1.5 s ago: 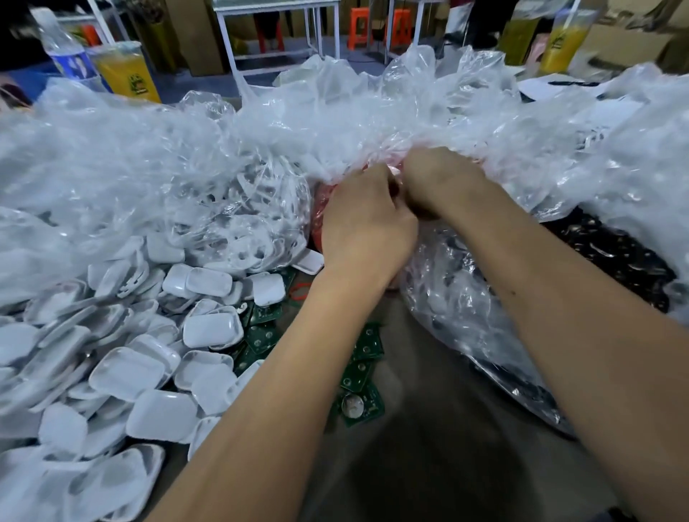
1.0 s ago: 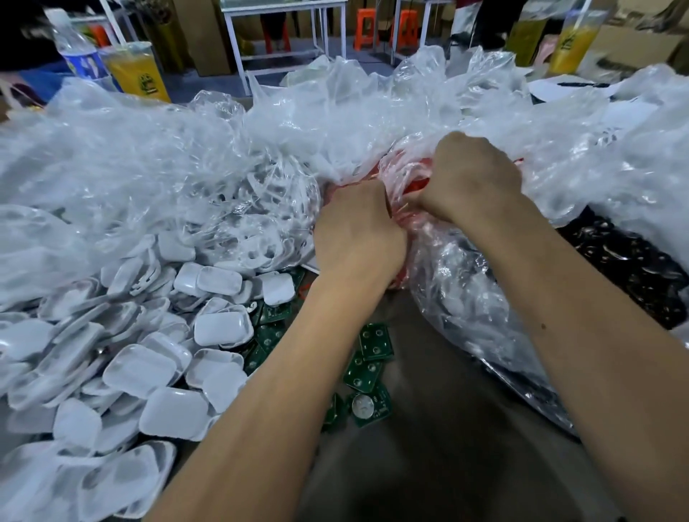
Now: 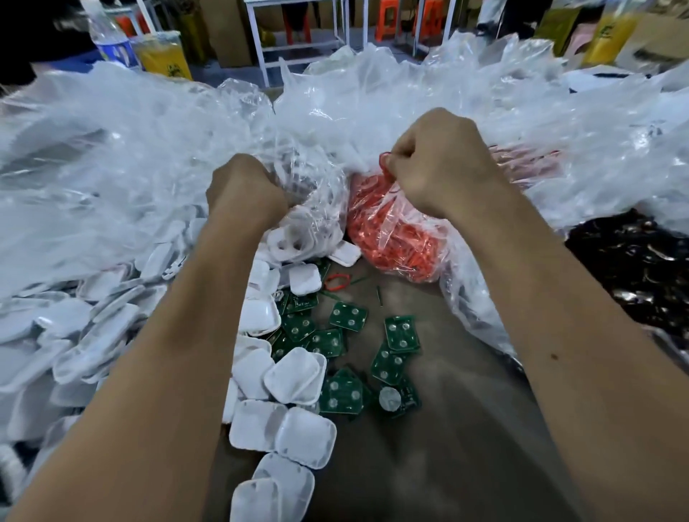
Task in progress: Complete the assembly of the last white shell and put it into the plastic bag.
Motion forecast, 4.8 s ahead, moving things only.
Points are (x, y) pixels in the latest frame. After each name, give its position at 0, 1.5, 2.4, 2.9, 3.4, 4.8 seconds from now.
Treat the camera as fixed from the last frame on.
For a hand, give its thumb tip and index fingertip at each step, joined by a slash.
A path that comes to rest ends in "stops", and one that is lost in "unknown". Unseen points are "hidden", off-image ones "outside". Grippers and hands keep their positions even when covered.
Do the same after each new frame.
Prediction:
white plastic shell with holes: hidden (215, 194) (284, 234) (269, 237) (256, 232) (271, 236)
red oval ring: (385, 165) (316, 236) (312, 223) (316, 219) (316, 219) (320, 210)
left hand: (291, 194)/(276, 193) (230, 199)/(215, 179) (271, 218)/(276, 215) (272, 227)/(278, 210) (296, 224)/(294, 221) (315, 221)/(312, 226)
right hand: (382, 155)/(395, 167) (310, 224)/(298, 216) (312, 222)/(307, 234) (311, 225)/(297, 224) (310, 223)/(308, 229) (328, 211)/(328, 212)

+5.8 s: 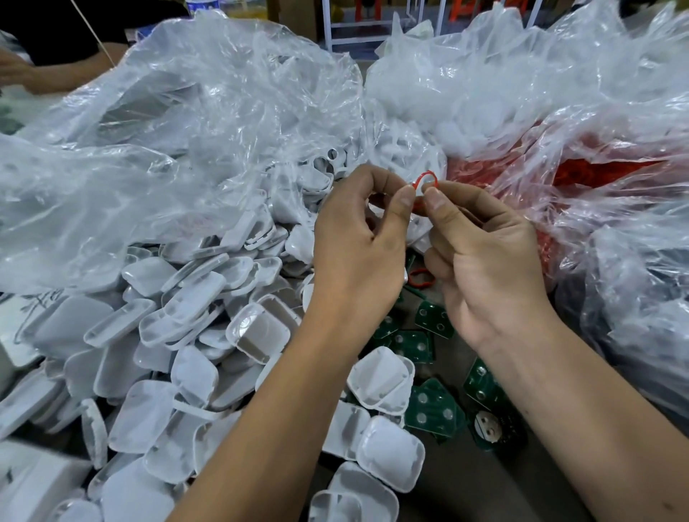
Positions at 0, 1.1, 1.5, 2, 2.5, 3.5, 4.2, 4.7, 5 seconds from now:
white plastic shell with holes: (376, 213) (392, 212) (406, 222) (405, 224) (407, 225) (396, 216) stops
red oval ring: (426, 183) (423, 211) (427, 219) (423, 218) (411, 221) (404, 217) stops
black oval button: hidden hidden hidden (479, 226) (461, 232) hidden hidden hidden (462, 235)
left hand: (407, 189)/(409, 203) (410, 225)/(396, 175) (412, 235)/(417, 202) (396, 227)/(394, 217) (401, 226)/(395, 212) (387, 219)/(386, 213) (390, 227)/(393, 216) (388, 225)/(380, 226) (390, 206)/(360, 215)
right hand: (425, 199)/(427, 198) (419, 202)/(426, 204) (430, 208)/(431, 205) (427, 210)/(420, 202) (426, 215)/(418, 207) (427, 208)/(418, 206) (428, 210)/(420, 207) (422, 214)/(414, 211) (428, 198)/(413, 187)

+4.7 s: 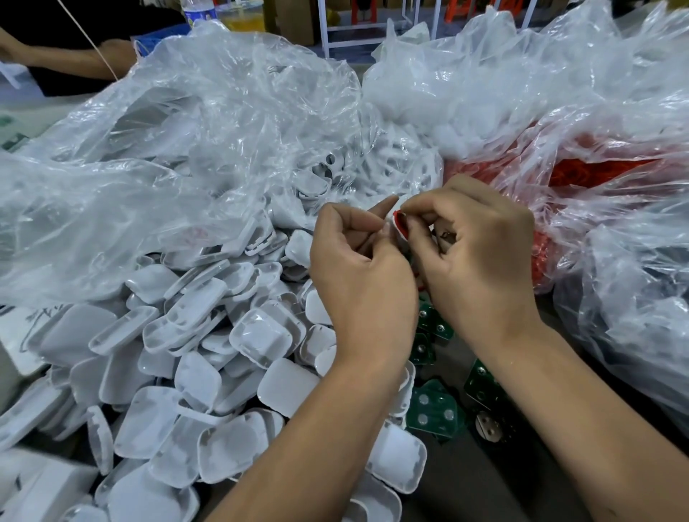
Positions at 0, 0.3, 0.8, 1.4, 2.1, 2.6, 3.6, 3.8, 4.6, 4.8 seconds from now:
white plastic shell with holes: (396, 223) (397, 218) (396, 192) (414, 196) (398, 203) (404, 211) (393, 204) (395, 202) (402, 209) (401, 217)
red oval ring: (401, 224) (401, 222) (397, 205) (422, 209) (413, 221) (414, 226) (404, 217) (402, 214) (405, 222) (404, 228)
left hand: (385, 228)/(377, 229) (387, 210)/(358, 219) (384, 205)/(361, 204) (416, 222)/(403, 188) (394, 206)/(389, 196) (398, 208)/(398, 216) (394, 218)/(383, 208) (391, 213)/(388, 202) (405, 218)/(397, 208) (402, 225)/(396, 214)
right hand: (419, 216)/(411, 214) (424, 201)/(410, 190) (422, 193)/(425, 212) (429, 207)/(431, 217) (429, 207)/(431, 219) (430, 215)/(434, 227) (413, 210)/(421, 220) (413, 204)/(417, 213) (420, 210)/(411, 224) (415, 216)/(411, 237)

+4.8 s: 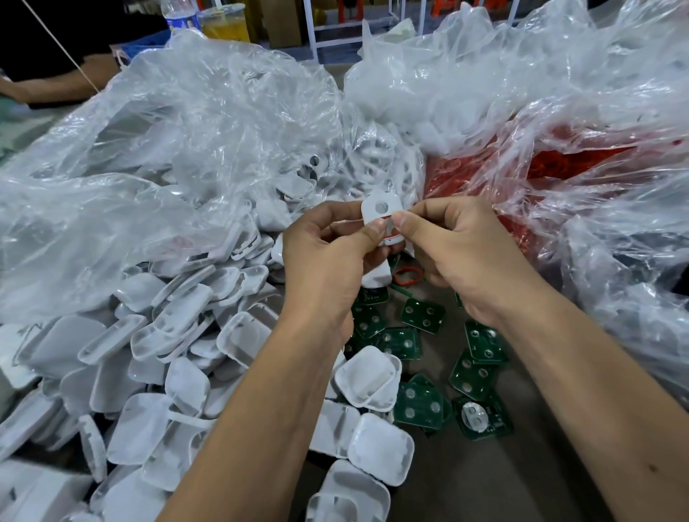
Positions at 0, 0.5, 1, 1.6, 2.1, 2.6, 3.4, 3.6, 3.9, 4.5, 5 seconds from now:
white plastic shell with holes: (382, 216) (384, 215) (365, 212) (345, 205) (338, 195) (345, 213) (359, 209) (359, 212) (361, 210) (365, 217) (379, 204)
red oval ring: (386, 226) (387, 228) (370, 219) (344, 215) (346, 219) (348, 223) (363, 219) (361, 222) (363, 222) (368, 223) (387, 202)
black oval button: hidden hidden hidden (402, 222) (392, 195) (378, 213) (392, 206) (389, 209) (389, 211) (377, 223) (386, 202)
left hand: (384, 223)/(377, 213) (379, 208)/(373, 213) (357, 204)/(358, 181) (368, 202)/(340, 190) (342, 192)/(324, 176) (331, 224)/(337, 192) (342, 213)/(354, 185) (340, 216)/(357, 187) (354, 209)/(358, 188) (354, 213)/(354, 189) (367, 205)/(358, 195)
right hand: (397, 214)/(393, 235) (395, 199)/(398, 238) (407, 246)/(387, 224) (383, 226)/(383, 222) (393, 196)/(385, 188) (383, 223)/(390, 209) (402, 201)/(386, 222) (400, 203)/(388, 223) (398, 204)/(385, 220) (393, 222)/(380, 219) (393, 218)/(376, 203)

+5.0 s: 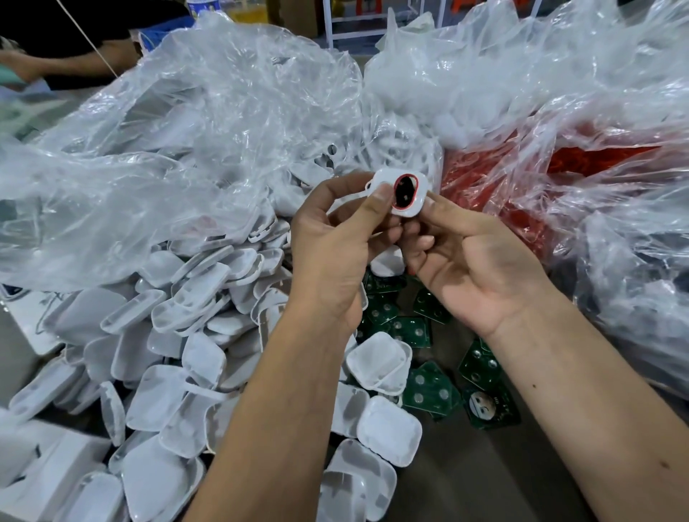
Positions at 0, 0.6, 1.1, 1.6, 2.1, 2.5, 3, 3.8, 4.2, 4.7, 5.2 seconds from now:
white plastic shell with holes: (397, 193) (398, 199) (401, 205) (399, 205) (399, 207) (399, 206) (398, 206) (419, 188) (397, 189) (415, 181) hidden
red oval ring: (406, 190) (410, 199) (414, 209) (410, 208) (411, 209) (411, 210) (410, 209) hidden hidden hidden hidden
black oval button: (405, 190) (410, 197) (414, 205) (410, 206) (411, 207) (411, 207) (410, 208) hidden hidden hidden hidden
left hand: (386, 193)/(376, 183) (386, 201)/(373, 201) (388, 203)/(380, 199) (388, 201)/(392, 188) (387, 202)/(390, 191) (385, 199)/(388, 188) (385, 198)/(387, 193) (403, 178)/(416, 191) (397, 190)/(408, 190) (402, 178)/(417, 176) unknown
right hand: (411, 207)/(394, 192) (404, 204)/(412, 199) (404, 220)/(401, 216) (401, 217)/(402, 212) (404, 207)/(415, 197) (401, 223)/(403, 211) (402, 215)/(404, 210) (414, 202)/(424, 188) (418, 178)/(413, 203) (411, 136)/(422, 187) unknown

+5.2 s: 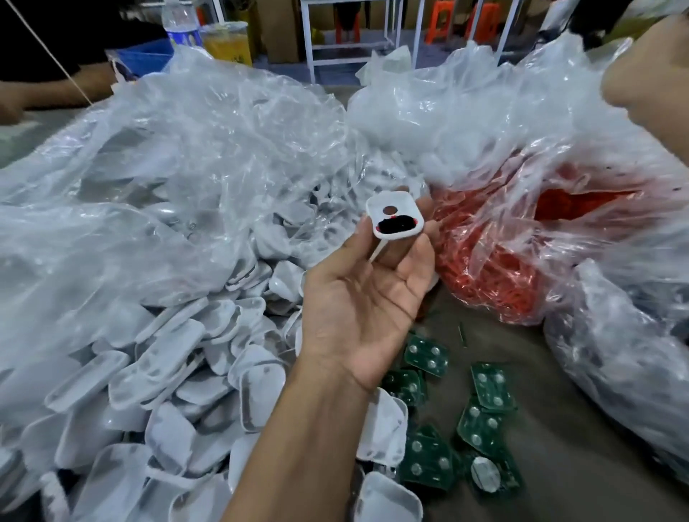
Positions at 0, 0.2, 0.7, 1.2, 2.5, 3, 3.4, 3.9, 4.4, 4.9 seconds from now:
white plastic shell with holes: hidden hidden hidden hidden (394, 264) (405, 275) (408, 272) (408, 271) (407, 271) (414, 272)
small white round button: hidden hidden hidden hidden (421, 238) (410, 260) (409, 262) (407, 260) (405, 263) (413, 264)

